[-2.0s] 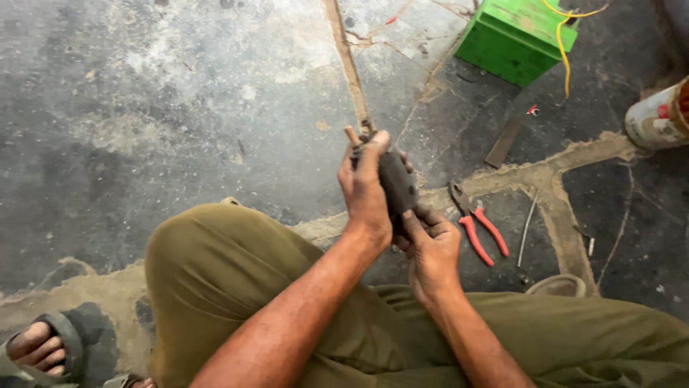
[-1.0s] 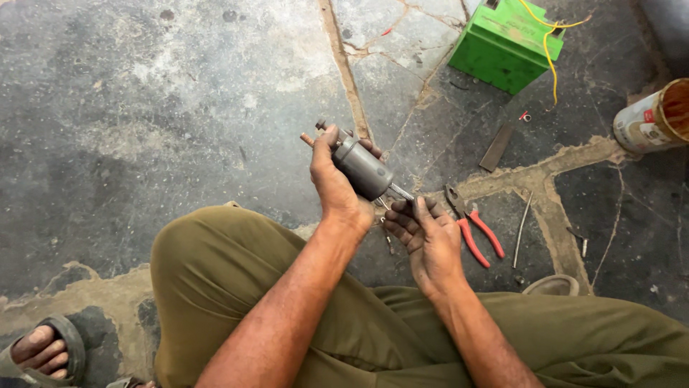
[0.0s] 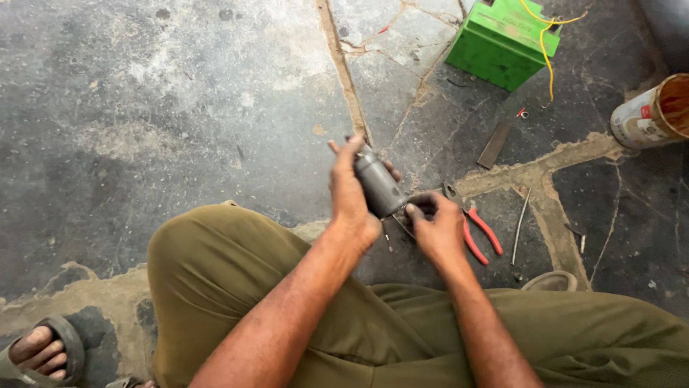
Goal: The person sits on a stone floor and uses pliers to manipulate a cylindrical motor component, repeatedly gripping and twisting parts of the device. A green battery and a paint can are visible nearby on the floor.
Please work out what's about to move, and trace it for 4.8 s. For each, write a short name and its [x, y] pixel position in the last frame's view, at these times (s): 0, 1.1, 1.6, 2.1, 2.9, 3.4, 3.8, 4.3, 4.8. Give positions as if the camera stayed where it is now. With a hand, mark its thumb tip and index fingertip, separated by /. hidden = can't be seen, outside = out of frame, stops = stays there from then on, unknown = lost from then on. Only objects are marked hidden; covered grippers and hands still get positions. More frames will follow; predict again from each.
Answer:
dark cylindrical motor solenoid: [377, 183] [403, 170] [377, 170] [371, 162] [409, 131] [395, 130] [398, 130] [405, 133] [401, 145]
red-handled pliers: [466, 219] [466, 219] [466, 219] [469, 222] [532, 155] [463, 168] [453, 173] [450, 181] [455, 187]
left hand: [358, 141]/[371, 153] [435, 170]/[410, 138] [377, 138]/[378, 139] [354, 125]/[367, 133] [443, 164]/[420, 110] [426, 137]/[399, 105] [416, 132]/[400, 100] [424, 138]/[409, 105] [414, 175]/[424, 136]
right hand: [409, 207]/[412, 199] [431, 195]/[411, 182] [407, 205]/[406, 197] [459, 229]/[484, 201] [509, 177]/[518, 150] [459, 183]/[462, 135] [455, 192]/[456, 137] [449, 191]/[462, 136] [462, 199]/[453, 149]

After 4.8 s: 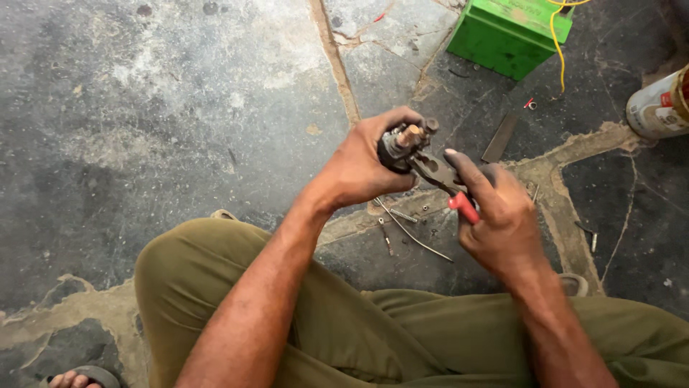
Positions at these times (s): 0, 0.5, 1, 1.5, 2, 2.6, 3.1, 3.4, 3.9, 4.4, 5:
dark cylindrical motor solenoid: [399, 149] [397, 139] [408, 136] [409, 151] [414, 202] [402, 151] [393, 135] stops
red-handled pliers: [456, 193] [442, 188] [465, 185] [481, 196] [501, 225] [538, 155] [442, 185] [440, 186] [439, 192] [445, 190] [443, 185]
left hand: [414, 181]/[423, 139] [412, 138]/[395, 113] [421, 150]/[412, 117] [423, 191]/[434, 134] [417, 244]/[468, 186] [430, 167]/[414, 143] [416, 146]/[397, 122] [402, 134]/[384, 110] [406, 136]/[389, 114] [410, 146]/[399, 114] [410, 144]/[391, 113]
right hand: [465, 203]/[454, 153] [440, 200]/[443, 147] [468, 207]/[456, 147] [476, 204]/[464, 152] [492, 233]/[476, 184] [507, 167]/[515, 146] [448, 208]/[446, 150] [441, 207]/[450, 149] [438, 202]/[448, 151] [453, 206]/[447, 149] [435, 199]/[443, 145]

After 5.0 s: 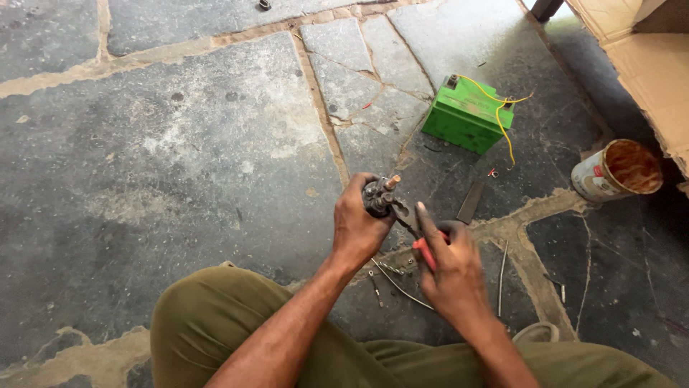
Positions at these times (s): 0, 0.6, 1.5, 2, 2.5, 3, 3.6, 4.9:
dark cylindrical motor solenoid: [378, 198] [375, 196] [382, 197] [378, 195] [392, 210] [380, 196] [392, 207] [383, 203]
red-handled pliers: [422, 239] [415, 243] [422, 240] [416, 242] [443, 248] [414, 243] [442, 243] [424, 245]
left hand: [395, 206]/[378, 181] [388, 199]/[372, 180] [399, 208]/[385, 184] [391, 199]/[378, 179] [405, 232]/[404, 203] [394, 202]/[376, 179] [408, 220]/[397, 195] [398, 210]/[385, 185]
right hand: [418, 252]/[420, 207] [424, 261]/[420, 207] [416, 251]/[424, 207] [423, 262]/[422, 209] [444, 257]/[433, 216] [418, 264]/[420, 211] [448, 260]/[433, 212] [429, 267]/[422, 215]

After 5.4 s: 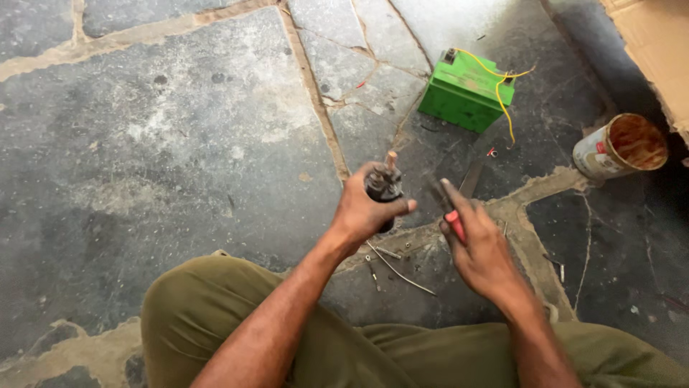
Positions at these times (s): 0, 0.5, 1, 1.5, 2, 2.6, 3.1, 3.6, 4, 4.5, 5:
dark cylindrical motor solenoid: [382, 192] [387, 197] [400, 210] [403, 214] [404, 218] [402, 218] [400, 212] [390, 207] [365, 182] [364, 186] [365, 176]
red-handled pliers: [451, 214] [425, 236] [424, 249] [424, 249] [424, 249] [424, 249] [424, 249] [424, 249] [418, 251] [421, 232] [425, 211]
left hand: [412, 208]/[396, 184] [410, 206]/[395, 200] [416, 236]/[408, 203] [413, 239]/[403, 202] [412, 241]/[405, 207] [412, 244]/[404, 208] [412, 234]/[402, 206] [414, 201]/[401, 194] [364, 168]/[370, 163] [394, 181]/[373, 162] [398, 188]/[375, 159]
right hand: [444, 226]/[447, 183] [427, 252]/[433, 229] [421, 215]/[424, 212] [422, 221]/[422, 218] [419, 226]/[419, 227] [418, 225]/[417, 226] [424, 229]/[419, 212] [419, 253]/[430, 232] [423, 258]/[433, 235] [422, 235]/[436, 227] [420, 216]/[429, 184]

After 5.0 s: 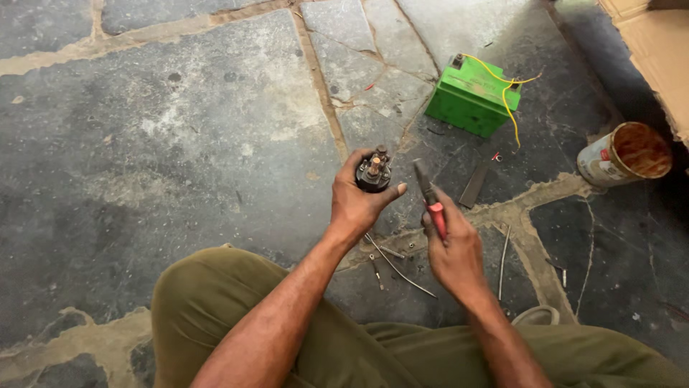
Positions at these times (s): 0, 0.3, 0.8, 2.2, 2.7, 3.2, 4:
dark cylindrical motor solenoid: [374, 175] [375, 177] [387, 184] [400, 223] [409, 210] [409, 222] [399, 212]
left hand: [405, 187]/[384, 158] [401, 188]/[385, 158] [410, 210]/[404, 171] [411, 227]/[398, 208] [405, 215]/[400, 199] [405, 224]/[391, 217] [406, 234]/[392, 215]
right hand: [427, 216]/[437, 184] [422, 223]/[425, 182] [449, 219]/[433, 182] [423, 225]/[427, 213] unknown

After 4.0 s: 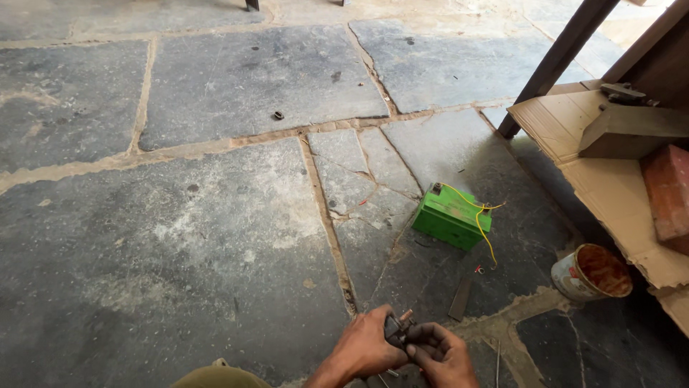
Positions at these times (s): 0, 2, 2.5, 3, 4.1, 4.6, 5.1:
left hand: [405, 359]/[391, 336] [395, 329]/[387, 329] unknown

